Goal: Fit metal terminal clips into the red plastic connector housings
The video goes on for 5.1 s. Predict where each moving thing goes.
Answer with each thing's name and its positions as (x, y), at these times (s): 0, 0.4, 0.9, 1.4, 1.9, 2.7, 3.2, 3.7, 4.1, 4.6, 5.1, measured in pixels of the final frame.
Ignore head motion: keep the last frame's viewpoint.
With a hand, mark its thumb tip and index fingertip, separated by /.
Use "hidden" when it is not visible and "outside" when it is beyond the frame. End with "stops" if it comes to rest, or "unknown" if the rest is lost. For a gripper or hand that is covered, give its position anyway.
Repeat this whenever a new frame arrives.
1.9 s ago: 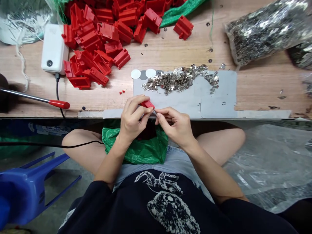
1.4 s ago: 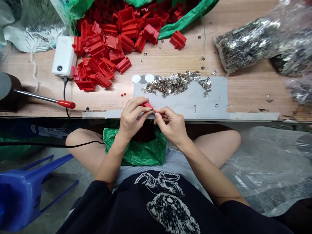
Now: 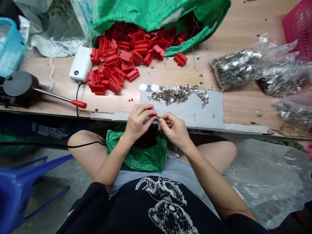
red plastic connector housing: hidden hidden (111, 91) (151, 113) (153, 111) (154, 114) (152, 115) (157, 112) stops
small yellow-handled screwdriver: (159, 118) (190, 136) (199, 146) (217, 131) (214, 104) (214, 107) (188, 113) (192, 115) (179, 114) (169, 110) (168, 109)
small metal terminal clip: hidden hidden hidden hidden hidden hidden (175, 111) (179, 111) (165, 109) (156, 107) (156, 107)
left hand: (155, 117)/(157, 115) (153, 124)/(156, 125) (129, 98)/(114, 87) (152, 115)/(149, 110) (156, 112)/(154, 108) (155, 123)/(150, 105) (150, 121)/(157, 105) (157, 116)/(157, 102) (161, 123)/(157, 99) (159, 124)/(154, 96) (159, 124)/(153, 95)
right hand: (159, 122)/(158, 121) (190, 128)/(188, 126) (200, 139)/(198, 135) (209, 129)/(208, 127) (206, 104)/(206, 105) (199, 106)/(199, 106) (177, 112)/(176, 110) (181, 113)/(180, 110) (167, 111)/(166, 108) (159, 108)/(157, 107) (158, 108)/(158, 110)

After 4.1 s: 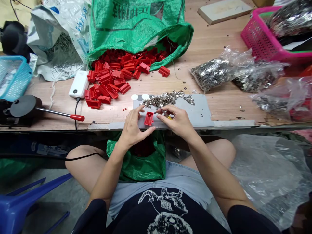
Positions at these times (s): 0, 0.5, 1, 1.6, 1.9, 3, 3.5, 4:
small yellow-handled screwdriver: (168, 116) (160, 114) (159, 114) (160, 115) (156, 116) (153, 116) (157, 118) (157, 119)
small metal terminal clip: (156, 114) (148, 113) (148, 113) hidden hidden hidden hidden hidden
left hand: (154, 127)/(147, 106) (152, 128)/(144, 103) (152, 128)/(144, 102) (152, 126)/(145, 107) (152, 126)/(144, 108) (152, 126)/(145, 109) (151, 125)/(148, 113) (150, 124)/(148, 113)
right hand: (157, 115)/(157, 113) (150, 113)/(149, 113) (149, 114)/(150, 115) (152, 115)/(150, 113) (152, 114)/(149, 113) (151, 116)/(150, 116) (151, 115)/(150, 113) (152, 114)/(149, 113)

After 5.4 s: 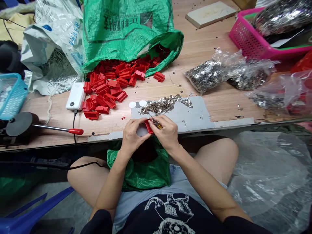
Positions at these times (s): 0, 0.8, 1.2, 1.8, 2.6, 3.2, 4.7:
left hand: (149, 132)/(148, 119) (150, 131)/(148, 119) (149, 132)/(147, 119) (151, 131)/(149, 121) (149, 132)/(146, 119) (148, 124)/(149, 119) (154, 134)/(148, 118)
right hand: (152, 121)/(149, 120) (152, 120)/(148, 119) (152, 121)/(149, 120) (152, 122)/(149, 119) (151, 122)/(149, 120) (153, 125)/(151, 119) (153, 124)/(155, 118)

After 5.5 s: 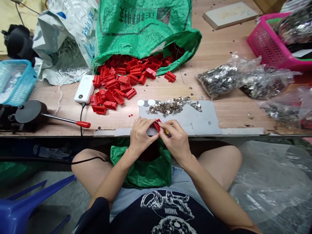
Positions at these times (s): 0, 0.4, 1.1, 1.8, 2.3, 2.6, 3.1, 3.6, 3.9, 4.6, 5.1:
red plastic connector housing: (157, 125) (157, 125) (158, 124) (157, 125) (156, 123) (158, 127) (146, 124) (145, 125) (145, 125) (153, 123) (154, 123)
small yellow-handled screwdriver: (166, 131) (165, 131) (164, 130) (164, 131) (161, 129) (171, 133) (181, 115) (186, 113) (181, 116) (184, 115) (182, 121)
left hand: (158, 130)/(157, 120) (159, 131)/(157, 121) (160, 130)/(157, 121) (158, 130)/(157, 120) (157, 130)/(157, 121) (157, 131)/(156, 120) (149, 120)/(146, 126) (143, 119)/(143, 116) (151, 127)/(145, 120) (161, 127)/(155, 115) (156, 132)/(158, 112)
right hand: (163, 128)/(157, 126) (161, 129)/(157, 128) (162, 126)/(158, 125) (160, 127)/(157, 128) (158, 129)/(154, 130) (166, 130)/(161, 124) (175, 114)/(174, 114) (179, 113)/(176, 113) (174, 115)/(174, 116) (175, 116)/(173, 117) (173, 121)/(169, 119)

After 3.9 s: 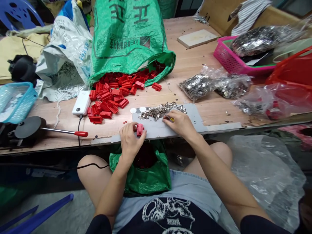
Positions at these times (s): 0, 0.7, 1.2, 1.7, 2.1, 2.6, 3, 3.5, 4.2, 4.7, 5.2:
red plastic connector housing: (139, 130) (146, 127) stops
small yellow-handled screwdriver: (171, 119) (172, 118) (171, 123) (166, 124) (160, 130) (151, 133) (162, 130) (156, 134) (161, 136) (157, 135) (161, 137)
small metal terminal clip: hidden (163, 120) (162, 124) (155, 126) (150, 131) hidden hidden hidden hidden hidden hidden
left hand: (144, 131)/(139, 125) (154, 130)/(147, 119) (149, 136)/(148, 117) (149, 133)/(147, 117) (149, 133)/(145, 118) (147, 133)/(146, 118) (152, 134)/(148, 124) (150, 132)/(151, 131) stops
right hand: (165, 119)/(164, 120) (164, 120)/(163, 120) (163, 124)/(160, 122) (155, 125)/(156, 126) (152, 131)/(151, 132) (152, 133)/(149, 134) (161, 130)/(156, 126) (155, 136)/(151, 132) (155, 134)/(152, 133) stops

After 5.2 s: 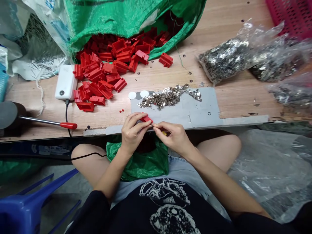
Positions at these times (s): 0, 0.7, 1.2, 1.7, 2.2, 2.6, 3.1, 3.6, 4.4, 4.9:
red plastic connector housing: hidden hidden hidden (110, 97) (145, 121) (146, 119) (145, 120) (143, 122) (143, 124) (142, 126)
small yellow-handled screwdriver: (164, 133) (158, 126) (168, 114) (113, 91) (162, 124) (207, 99) (212, 106) (182, 115) (164, 131) (163, 135)
small metal terminal clip: hidden hidden hidden hidden hidden hidden (199, 103) (164, 113) (148, 130) (146, 132)
left hand: (150, 125)/(152, 123) (151, 125)/(152, 123) (149, 130)/(152, 130) (153, 163)/(153, 154) (148, 130)/(142, 113) (150, 124)/(145, 109) (150, 127)/(144, 111) (149, 128)/(141, 112) (145, 131)/(145, 132) (143, 132)/(143, 134)
right hand: (155, 129)/(151, 129) (155, 129)/(153, 128) (160, 114)/(161, 109) (112, 97)/(115, 99) (158, 123)/(158, 127) (200, 99)/(199, 98) (198, 106)/(194, 104) (168, 115)/(167, 112) (147, 136)/(148, 131) (146, 136)/(147, 133)

